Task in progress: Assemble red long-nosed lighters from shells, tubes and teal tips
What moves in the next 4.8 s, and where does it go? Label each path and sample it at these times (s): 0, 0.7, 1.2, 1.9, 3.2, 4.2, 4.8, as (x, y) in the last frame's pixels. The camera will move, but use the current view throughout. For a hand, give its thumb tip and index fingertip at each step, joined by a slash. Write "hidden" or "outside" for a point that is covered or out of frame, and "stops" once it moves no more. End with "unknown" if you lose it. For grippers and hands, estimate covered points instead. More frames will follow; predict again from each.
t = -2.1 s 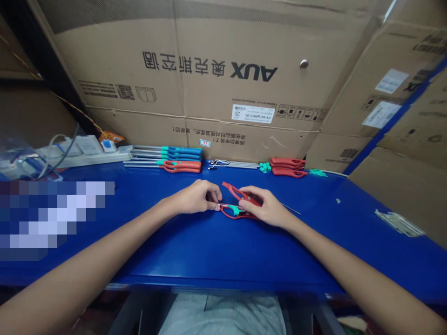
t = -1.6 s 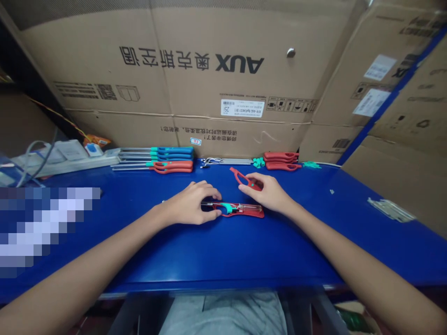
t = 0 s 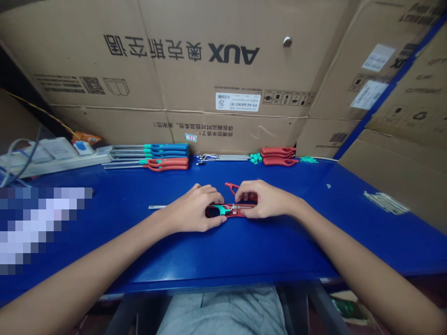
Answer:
clear lighter fuel tank: (243, 207) (242, 200) (243, 201) (244, 201) (367, 200) (366, 206) (366, 206)
clear lighter fuel tank: hidden hidden hidden hidden hidden (356, 182) (253, 187)
left hand: (226, 219)/(223, 209) (226, 214)/(227, 207) (228, 209)/(229, 212) (229, 210)/(228, 214) (227, 207)/(226, 210) stops
right hand: (243, 213)/(237, 206) (244, 208)/(237, 205) (242, 209)/(237, 207) (244, 211)/(238, 206) (360, 199)/(361, 199) (356, 181)/(351, 187) (253, 180)/(250, 181)

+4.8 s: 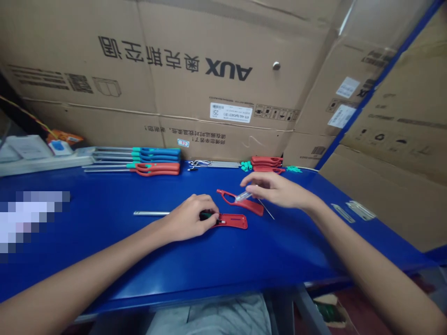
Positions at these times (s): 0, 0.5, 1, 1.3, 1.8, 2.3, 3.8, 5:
clear lighter fuel tank: (244, 195) (233, 201) (230, 209) stops
right hand: (245, 188)/(242, 190) (233, 210)/(234, 200) (232, 215)/(231, 210) (233, 214)/(231, 209) (233, 214)/(232, 211) (238, 217)/(235, 214) (238, 215)/(235, 213) (233, 216)/(231, 215)

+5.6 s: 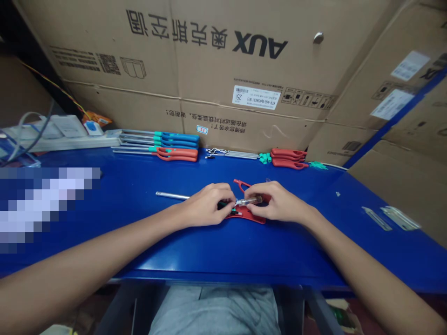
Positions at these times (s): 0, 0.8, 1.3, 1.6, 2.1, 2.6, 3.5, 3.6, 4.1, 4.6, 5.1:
left hand: (233, 204)/(235, 208) (233, 205)/(236, 209) (232, 204)/(236, 203) (236, 219)/(234, 207) (237, 216)/(237, 212) stops

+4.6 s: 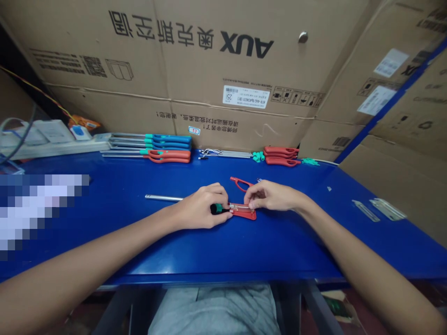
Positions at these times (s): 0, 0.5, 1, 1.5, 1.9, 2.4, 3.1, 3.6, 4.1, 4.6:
red lighter shell cover: (251, 189) (251, 189) (251, 189) (251, 189) (254, 189) (254, 189) (252, 184) (245, 190) (235, 198) (234, 201)
clear lighter fuel tank: (242, 208) (241, 207) (242, 208) (241, 208) (241, 207) (247, 205) (248, 201) (247, 202) hidden hidden
left hand: (231, 214)/(226, 215) (229, 213)/(228, 212) (231, 214)/(228, 211) (231, 214)/(229, 208) (225, 218)/(223, 203) (227, 217)/(225, 204) (206, 202)/(212, 199) (201, 197)/(203, 199) (206, 201)/(206, 194) (196, 200)/(203, 198)
right hand: (249, 207)/(246, 209) (248, 207)/(247, 209) (249, 207)/(247, 210) (248, 212)/(247, 211) (253, 187)/(252, 187) (254, 194)/(257, 185) (253, 188)/(254, 184) (253, 196)/(251, 192) (245, 203)/(239, 197) (241, 207)/(235, 199)

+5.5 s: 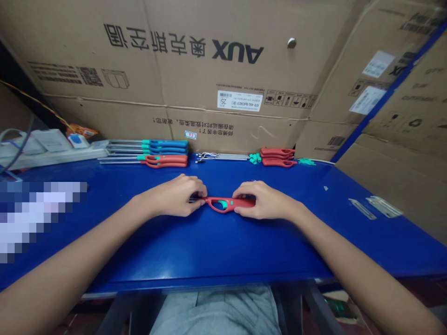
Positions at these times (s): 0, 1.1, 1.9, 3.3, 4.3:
left hand: (202, 202)/(204, 203) (203, 201)/(202, 206) (216, 196)/(215, 201) stops
right hand: (238, 209)/(233, 203) (236, 208)/(234, 204) (234, 209)/(233, 204) (234, 204)/(230, 201) (237, 205)/(231, 193)

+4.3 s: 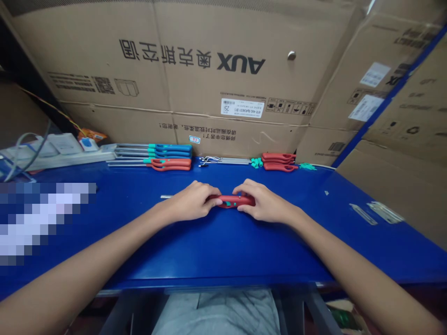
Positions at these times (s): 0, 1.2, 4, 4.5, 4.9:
red long-nosed lighter body with metal tube and teal trigger: (226, 202) (222, 190) (215, 207) stops
red lighter shell cover: (233, 201) (230, 188) hidden hidden hidden
left hand: (220, 200)/(220, 204) (219, 202)/(218, 182) (225, 213)/(227, 206) stops
right hand: (239, 208)/(233, 197) (246, 186)/(244, 186) unknown

